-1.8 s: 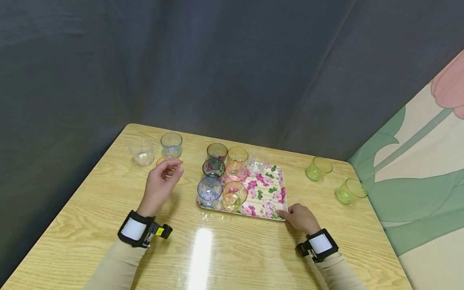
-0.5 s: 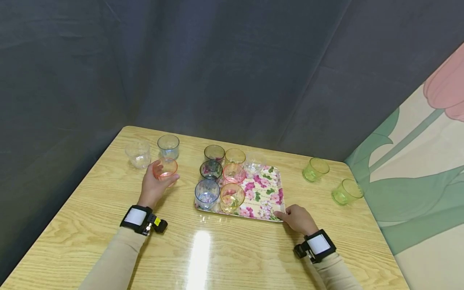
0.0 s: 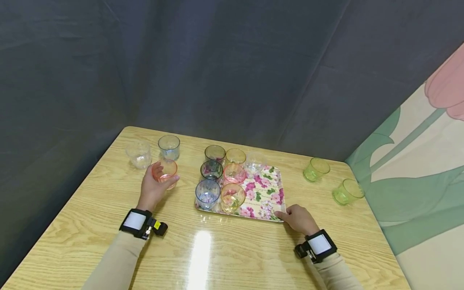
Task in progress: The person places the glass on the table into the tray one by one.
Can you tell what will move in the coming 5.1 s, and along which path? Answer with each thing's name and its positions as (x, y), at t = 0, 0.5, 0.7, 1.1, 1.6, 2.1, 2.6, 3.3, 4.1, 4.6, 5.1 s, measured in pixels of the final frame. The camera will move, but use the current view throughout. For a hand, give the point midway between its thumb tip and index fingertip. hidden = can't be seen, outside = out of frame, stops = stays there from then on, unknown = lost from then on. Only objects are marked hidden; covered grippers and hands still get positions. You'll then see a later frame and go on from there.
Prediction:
pink glass: (166, 174) (168, 175) (170, 175) (172, 175) (179, 175) (197, 181) (232, 200) (238, 209) (250, 210) (272, 199) (267, 193)
left hand: (173, 169) (177, 170) (179, 170) (181, 169) (189, 173) (205, 180) (233, 197) (237, 200) (222, 191) (195, 187) (201, 199)
right hand: (287, 218) (288, 217) (288, 218) (291, 210) (297, 185) (296, 177) (273, 180) (259, 191) (258, 202) (279, 194) (272, 191)

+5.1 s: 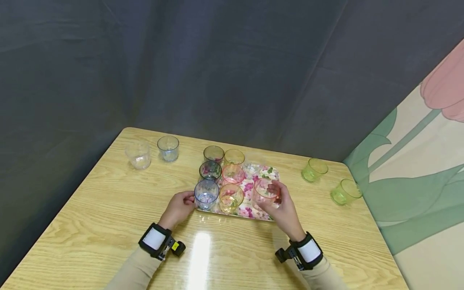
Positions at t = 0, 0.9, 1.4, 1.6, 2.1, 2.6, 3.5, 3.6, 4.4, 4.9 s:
pink glass: (265, 193) (258, 188) (255, 185) (255, 184) stops
left hand: (200, 199) (201, 200) (201, 200) (201, 200) (201, 200) (201, 200) (201, 200) (201, 200) (200, 199) (191, 185)
right hand: (270, 191) (263, 186) (261, 185) (261, 183) (261, 181) (266, 180) (290, 212) (289, 215) stops

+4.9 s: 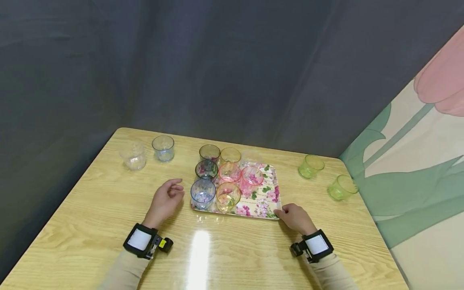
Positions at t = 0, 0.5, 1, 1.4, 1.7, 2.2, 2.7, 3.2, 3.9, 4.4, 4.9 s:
clear glass: (133, 155) (133, 155) (133, 155) (134, 156) (134, 157) (135, 157) (130, 159) (135, 162) (157, 164) (182, 167) (222, 189)
left hand: (187, 185) (152, 146) (125, 137) (135, 145) (139, 148) (140, 151) (135, 152) (141, 154) (166, 158) (186, 161) (225, 182)
right hand: (286, 215) (286, 215) (285, 216) (286, 215) (285, 215) (285, 215) (285, 215) (285, 215) (293, 198) (287, 188) (273, 177)

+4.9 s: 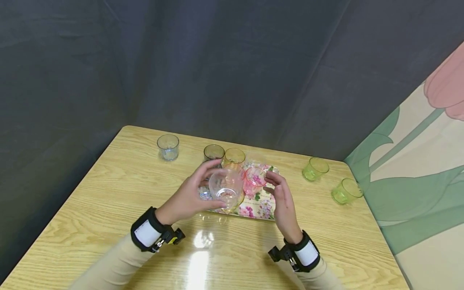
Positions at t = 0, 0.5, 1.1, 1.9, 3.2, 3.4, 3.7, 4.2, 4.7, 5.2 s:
clear glass: (226, 189) (248, 204) (250, 203) (262, 201) (267, 203) (264, 203) (258, 202) stops
left hand: (229, 182) (252, 198) (243, 188) (218, 175) (201, 199) stops
right hand: (277, 178) (274, 177) (261, 192) (268, 196) (271, 200) (268, 200) (263, 201) (260, 201) (265, 200) (287, 203)

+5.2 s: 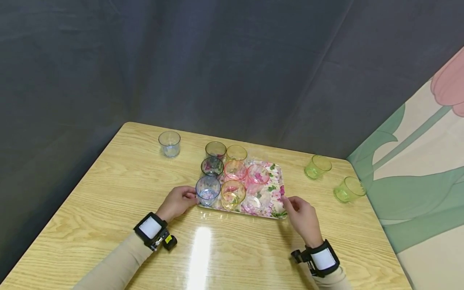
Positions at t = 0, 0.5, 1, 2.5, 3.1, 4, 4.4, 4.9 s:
pale blue-gray glass: (170, 144) (170, 144) (170, 144) (170, 144) (170, 151) (190, 160) (195, 160) hidden
left hand: (202, 196) (202, 196) (198, 182) (175, 140) (177, 146) (197, 157) (203, 158) unknown
right hand: (288, 201) (291, 219) (291, 219) (291, 218) (291, 218) (292, 215) (300, 189) unknown

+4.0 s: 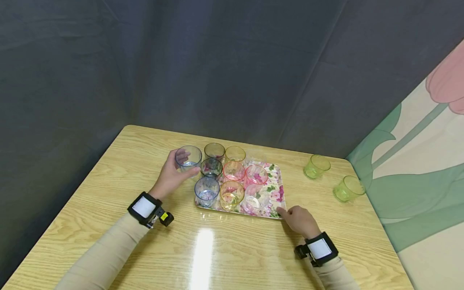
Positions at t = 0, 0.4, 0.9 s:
right hand: (291, 215) (299, 189) unknown

